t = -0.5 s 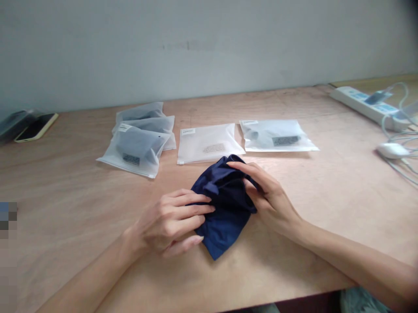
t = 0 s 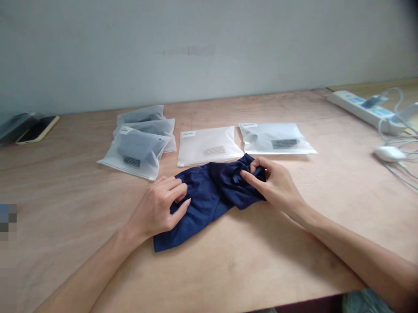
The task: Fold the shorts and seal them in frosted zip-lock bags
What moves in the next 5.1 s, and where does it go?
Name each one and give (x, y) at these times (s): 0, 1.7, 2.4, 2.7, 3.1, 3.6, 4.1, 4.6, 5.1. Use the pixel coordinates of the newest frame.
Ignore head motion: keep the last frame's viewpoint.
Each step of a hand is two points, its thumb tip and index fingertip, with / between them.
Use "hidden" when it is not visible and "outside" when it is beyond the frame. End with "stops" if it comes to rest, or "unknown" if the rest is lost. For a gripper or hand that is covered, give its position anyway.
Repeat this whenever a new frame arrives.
navy blue shorts: (208, 198) (215, 226) (225, 227) stops
right hand: (241, 170)/(252, 175) (294, 227)/(267, 214) (242, 206)/(234, 193) (237, 226)/(223, 181) unknown

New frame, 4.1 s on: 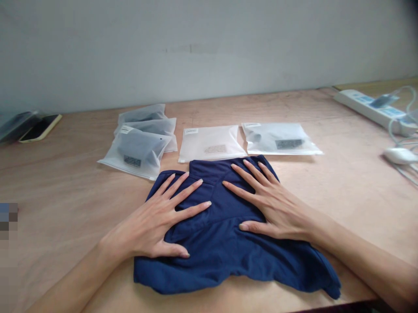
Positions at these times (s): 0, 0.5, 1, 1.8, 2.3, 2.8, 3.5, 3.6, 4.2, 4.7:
navy blue shorts: (225, 227) (225, 227) (226, 227) (222, 225) (222, 238) (209, 210) (213, 202) (213, 202) (214, 201) (215, 198)
left hand: (190, 259)/(209, 205) (188, 245)/(207, 207) (187, 241)/(206, 203) outside/(164, 270) (142, 289)/(137, 270) (161, 176)/(158, 181) (172, 186)/(172, 176) (169, 184)/(170, 172) (187, 214)/(197, 182) (187, 210)/(191, 177)

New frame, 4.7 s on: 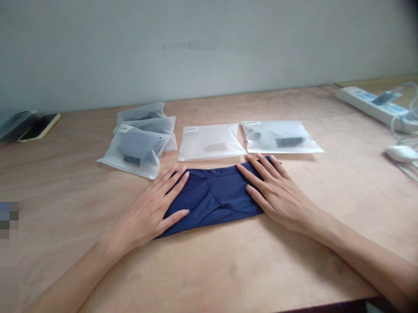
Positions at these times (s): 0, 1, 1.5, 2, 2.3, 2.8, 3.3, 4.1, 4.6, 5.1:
navy blue shorts: (214, 197) (219, 195) (229, 197) (235, 195) (223, 202) (198, 208) (206, 204) (216, 202) (215, 200) (221, 195)
left hand: (187, 209)/(190, 175) (184, 207)/(190, 175) (184, 211)/(198, 187) (191, 218)/(205, 192) (195, 221)/(201, 183) (180, 206)/(179, 167) (192, 220)/(206, 192) (190, 224)/(206, 198) (193, 224)/(207, 197) (190, 214)/(204, 204)
right hand: (249, 185)/(237, 164) (256, 169)/(258, 163) (259, 166)/(262, 159) (266, 164)/(254, 154) (243, 178)/(234, 159) (205, 202)/(192, 174) (223, 224)/(204, 196) (237, 194)/(228, 182) (231, 201)/(232, 177) (245, 188)/(244, 163)

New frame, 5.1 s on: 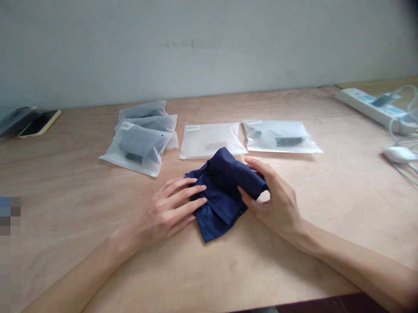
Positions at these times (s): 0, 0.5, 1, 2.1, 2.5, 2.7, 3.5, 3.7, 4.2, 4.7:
navy blue shorts: (222, 193) (212, 200) (218, 192) (214, 207) (212, 212) (210, 223) (206, 224) (209, 215) (219, 209) (225, 205)
frosted zip-lock bag: (212, 141) (212, 141) (212, 141) (210, 157) (211, 159) (210, 159) (223, 165) (221, 162) (225, 168) (227, 172)
left hand: (192, 211)/(205, 202) (193, 210)/(208, 191) (191, 215)/(208, 196) (188, 177)/(192, 175) (187, 178)/(194, 176) (186, 177)/(193, 176) (197, 195)/(208, 188) (197, 196)/(208, 188) (197, 194)/(205, 193) (197, 196)/(198, 202)
right hand: (246, 186)/(246, 162) (228, 243)/(215, 237) (234, 207)/(221, 190) (240, 215)/(220, 206) (239, 219)/(218, 207) (239, 229)/(217, 217) (231, 223)/(212, 212) (231, 208)/(212, 195) (246, 193)/(228, 180) (248, 192)/(232, 179)

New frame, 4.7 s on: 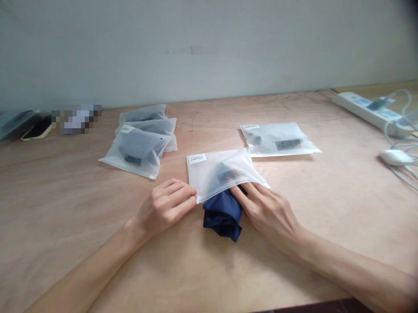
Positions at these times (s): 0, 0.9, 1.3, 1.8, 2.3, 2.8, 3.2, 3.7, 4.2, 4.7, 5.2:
navy blue shorts: (222, 207) (224, 195) (224, 186) (219, 178) hidden hidden hidden hidden hidden hidden hidden
frosted zip-lock bag: (223, 174) (223, 177) (226, 181) (224, 179) (225, 182) (225, 182) (226, 176) (225, 178) (208, 172) (205, 169) (202, 178)
left hand: (195, 199)/(195, 204) (196, 201)/(197, 208) (196, 203)/(197, 211) (195, 201)/(195, 207) (203, 221)/(215, 213) (201, 217)/(204, 219) (184, 203)/(182, 212) (194, 203)/(196, 210) (177, 190)/(174, 201) (173, 193)/(176, 197) (184, 184)/(203, 174)
right hand: (245, 194)/(229, 181) (247, 198)/(231, 184) (250, 196)/(232, 182) (241, 201)/(227, 194) (226, 233)/(214, 225) (228, 228)/(224, 230) (241, 210)/(233, 211) (237, 214)/(228, 213) (242, 194)/(244, 204) (249, 191)/(237, 188) (241, 205)/(229, 198)

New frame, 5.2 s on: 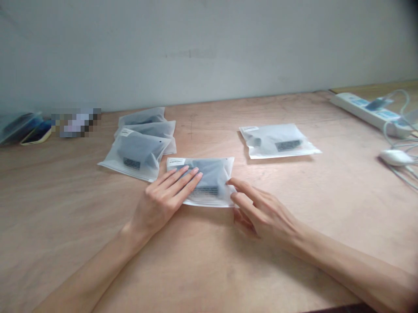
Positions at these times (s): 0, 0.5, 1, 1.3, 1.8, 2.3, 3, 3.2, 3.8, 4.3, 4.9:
frosted zip-lock bag: (201, 182) (144, 148) (138, 140) (134, 141) stops
frosted zip-lock bag with gray garment: (278, 141) (278, 141) (278, 141) (278, 141) (278, 141) (278, 141) (276, 143) (262, 152) (234, 170) (231, 171) (231, 174)
left hand: (183, 188)/(203, 177) (123, 160)/(138, 144) (151, 160)/(148, 136) (188, 196)/(196, 171) unknown
right hand: (241, 208)/(229, 201) (232, 206)/(219, 183) (232, 207)/(217, 187) (230, 206)/(218, 188) (229, 206)/(219, 184) (228, 206)/(219, 183) (243, 175)/(247, 163) (238, 187)/(233, 170) (229, 218)/(206, 205) (230, 222)/(203, 207) (232, 214)/(220, 210)

